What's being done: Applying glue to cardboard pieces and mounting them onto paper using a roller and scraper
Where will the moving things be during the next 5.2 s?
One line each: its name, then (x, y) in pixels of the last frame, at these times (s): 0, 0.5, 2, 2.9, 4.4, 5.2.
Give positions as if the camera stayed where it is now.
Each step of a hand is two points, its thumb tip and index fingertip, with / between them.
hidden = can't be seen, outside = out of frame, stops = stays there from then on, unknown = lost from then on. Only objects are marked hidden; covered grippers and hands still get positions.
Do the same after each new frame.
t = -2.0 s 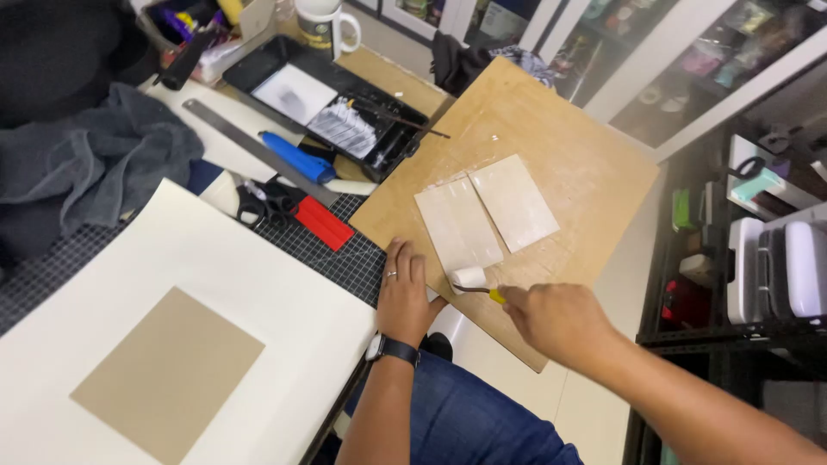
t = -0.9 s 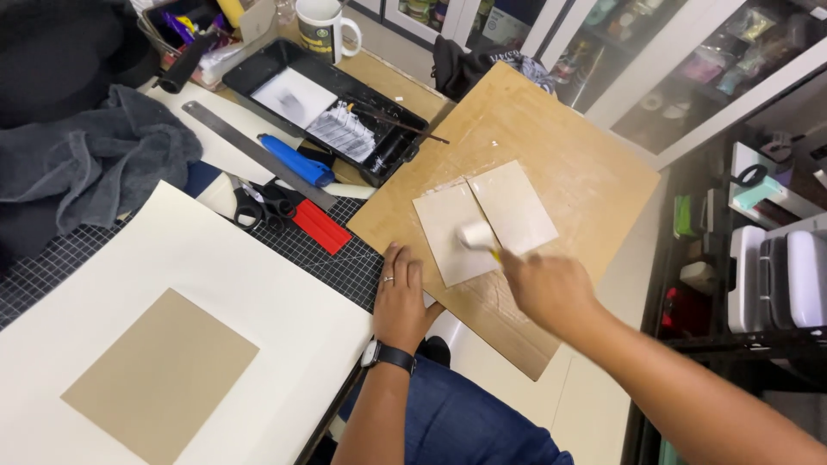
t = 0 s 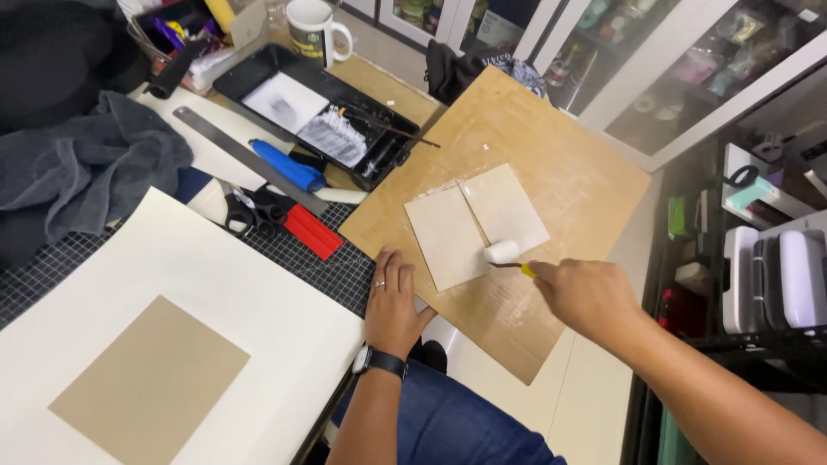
small glue roller with yellow handle: (516, 264) (523, 264) (560, 246) (530, 192) (545, 234) (510, 256)
right hand: (540, 282)/(538, 274) (549, 284)/(542, 275) (585, 259)/(575, 253) (550, 208)/(545, 198) (581, 234)/(560, 226) (544, 252)/(519, 245)

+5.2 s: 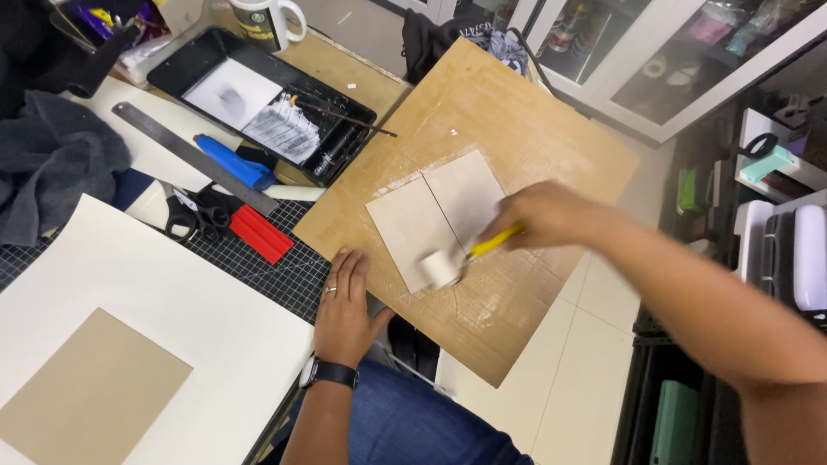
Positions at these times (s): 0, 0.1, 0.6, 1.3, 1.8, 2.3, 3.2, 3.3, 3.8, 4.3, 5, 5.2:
small glue roller with yellow handle: (469, 256) (523, 229) (430, 241) (454, 247) (520, 223) (564, 209) (429, 173) (398, 189) (386, 190) (498, 128) (493, 167) (540, 249)
right hand: (505, 250)/(479, 243) (564, 225)/(538, 217) (464, 238)/(443, 230) (491, 247)/(466, 236) (558, 219)/(534, 207) (602, 202)/(577, 195) (455, 170)/(439, 155) (425, 185)/(412, 170) (414, 186)/(400, 173) (531, 116)/(516, 106) (513, 191)/(512, 171) (564, 280)/(558, 258)

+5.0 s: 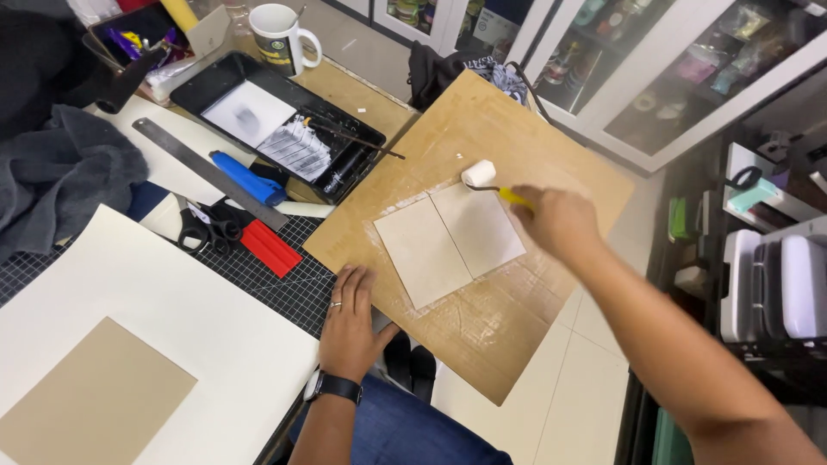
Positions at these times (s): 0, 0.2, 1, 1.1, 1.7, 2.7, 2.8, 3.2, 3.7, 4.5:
small glue roller with yellow handle: (498, 189) (544, 267) (487, 211) (468, 199) (447, 212) (416, 223) (411, 235) (413, 235) (425, 259) (317, 165)
left hand: (399, 326)/(372, 273) (401, 326)/(373, 273) (399, 328)/(371, 275) (398, 323)/(371, 274) (399, 325)/(371, 275) (396, 326)/(368, 274) (397, 324)/(368, 274) (397, 325)/(371, 277) (398, 326)/(370, 276) (395, 301)/(379, 263)
right hand: (517, 211)/(515, 193) (567, 297)/(561, 277) (505, 236)/(505, 219) (481, 225)/(482, 208) (461, 240)/(462, 222) (430, 248)/(432, 232) (426, 268)/(430, 249) (428, 262)/(430, 244) (448, 294)/(451, 268) (519, 220)/(528, 204)

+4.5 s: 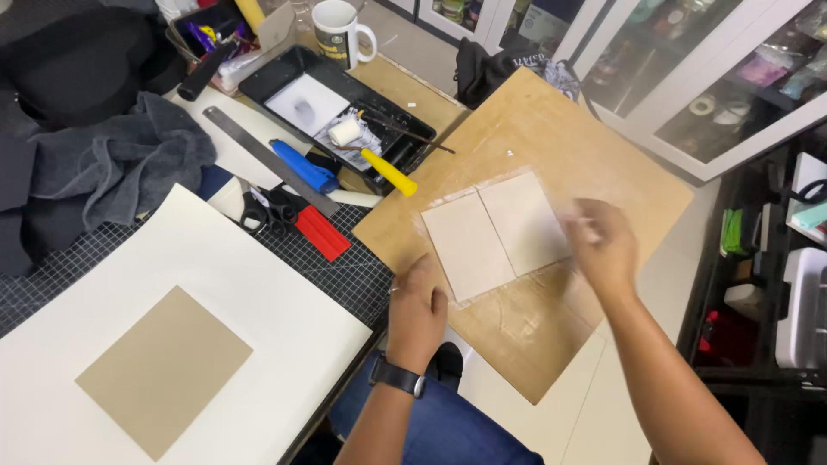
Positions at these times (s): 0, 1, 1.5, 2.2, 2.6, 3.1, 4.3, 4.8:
small rectangular cardboard piece: (468, 245) (461, 241) (421, 286) (374, 351) (288, 318) (275, 302) (277, 319) (278, 320)
left hand: (438, 292)/(426, 254) (443, 260)/(417, 247) (390, 311)/(359, 290) (323, 411)/(305, 379) (222, 380)/(204, 352) (171, 318)/(163, 312) (214, 349)/(220, 333) (216, 347)/(220, 331)
right hand: (570, 221)/(580, 204) (626, 254)/(649, 258) (515, 300)/(502, 287) (408, 357)/(362, 345) (270, 327)/(243, 293) (236, 335)/(249, 275) (240, 362)/(258, 301) (235, 364)/(257, 300)

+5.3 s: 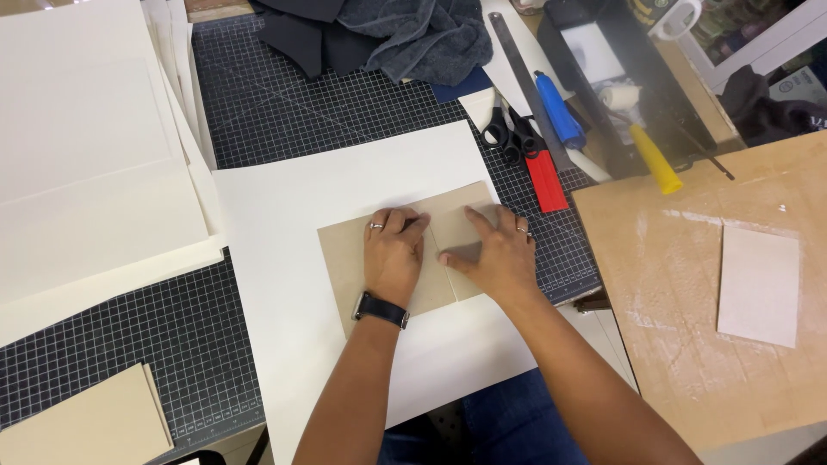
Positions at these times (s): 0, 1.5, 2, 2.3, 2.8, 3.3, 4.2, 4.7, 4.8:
small rectangular cardboard piece: (467, 238) (468, 238) (468, 238) (468, 240) (469, 241) (469, 241) (469, 241) (479, 244) (479, 252)
large white paper sheet: (377, 282) (377, 282) (377, 282) (377, 282) (377, 282) (377, 282) (377, 282) (404, 295) (403, 296)
left hand: (416, 230)/(428, 218) (418, 228)/(427, 218) (452, 287)/(430, 222) (452, 290)/(437, 226) (450, 284)/(435, 225) (463, 285)/(445, 218) (460, 297)/(440, 220) (420, 426)/(407, 409) (388, 412)/(394, 426)
right hand: (442, 258)/(469, 212) (471, 300)/(463, 268) (474, 297)/(463, 266) (477, 291)/(465, 239) (500, 245)/(502, 218) (493, 267)/(487, 214) (510, 281)/(481, 197) (456, 238)/(452, 192) (451, 246)/(452, 199)

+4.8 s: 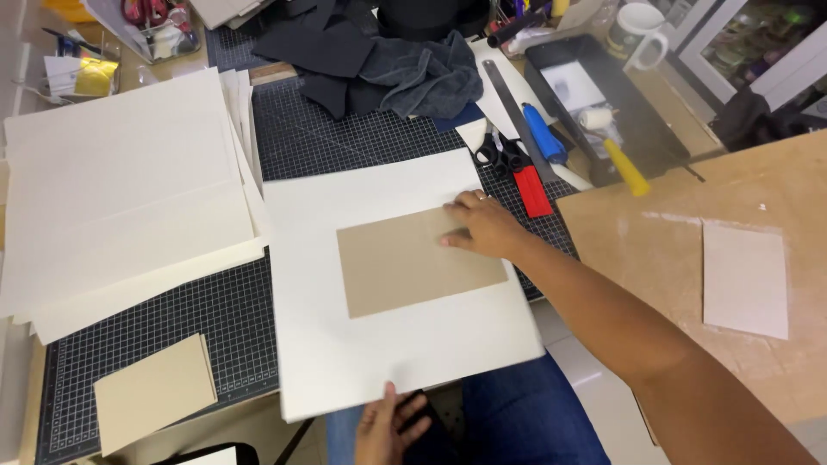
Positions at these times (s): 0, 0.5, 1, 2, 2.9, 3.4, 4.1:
small rectangular cardboard piece: (467, 248) (367, 388) (295, 269) stops
small rectangular cardboard piece: (746, 280) (746, 280) (746, 280) (721, 253) (688, 310) (706, 270) (484, 278)
large white paper sheet: (397, 278) (339, 327) (338, 262) (357, 253) stops
larger brown cardboard panel: (390, 265) (338, 303) (367, 246) stops
left hand: (388, 386)/(394, 400) (213, 319)/(209, 312) (302, 160)/(310, 148) (599, 259)/(636, 197) (648, 327)/(755, 260) (655, 313)/(673, 195) (489, 312)/(421, 244)
right hand: (443, 243)/(445, 206) (457, 341)/(452, 318) (711, 310)/(730, 290) (692, 291)/(791, 245) (684, 359)/(725, 281) outside (491, 303)/(481, 249)

